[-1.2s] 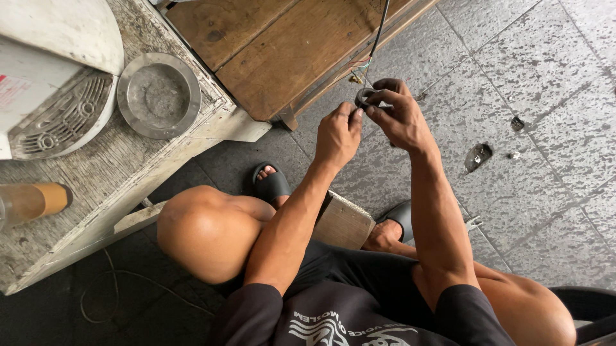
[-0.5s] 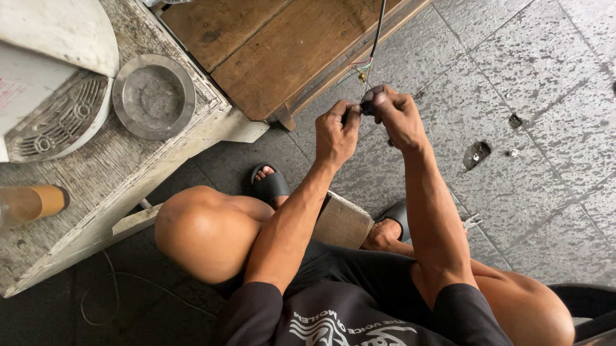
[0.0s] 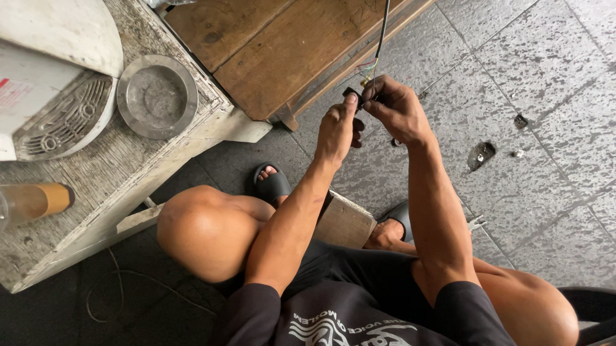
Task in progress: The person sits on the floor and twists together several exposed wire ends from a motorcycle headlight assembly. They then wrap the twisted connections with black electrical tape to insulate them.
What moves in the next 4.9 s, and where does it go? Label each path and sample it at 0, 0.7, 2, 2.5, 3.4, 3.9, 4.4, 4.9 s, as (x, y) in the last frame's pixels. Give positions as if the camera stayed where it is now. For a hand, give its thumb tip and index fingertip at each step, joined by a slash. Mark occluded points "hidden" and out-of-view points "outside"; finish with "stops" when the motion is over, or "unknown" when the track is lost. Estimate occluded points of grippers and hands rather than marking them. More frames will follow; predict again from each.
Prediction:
black electrical tape roll: (353, 98) (361, 118) (350, 92) (355, 114) (369, 117) (370, 111) (353, 103) (360, 107)
left hand: (351, 96)/(359, 115) (359, 125)/(361, 111) (353, 101)/(346, 87) (345, 99)/(351, 96) (362, 107)/(363, 109) (355, 110)/(350, 110) (354, 110)/(354, 119) (360, 112)/(355, 117)
right hand: (365, 106)/(365, 98) (370, 98)/(371, 96) (368, 104)/(369, 98) (364, 104)/(367, 99) (365, 122)/(366, 123) (359, 124)/(362, 110) (359, 112)/(360, 103) (366, 119)/(362, 110)

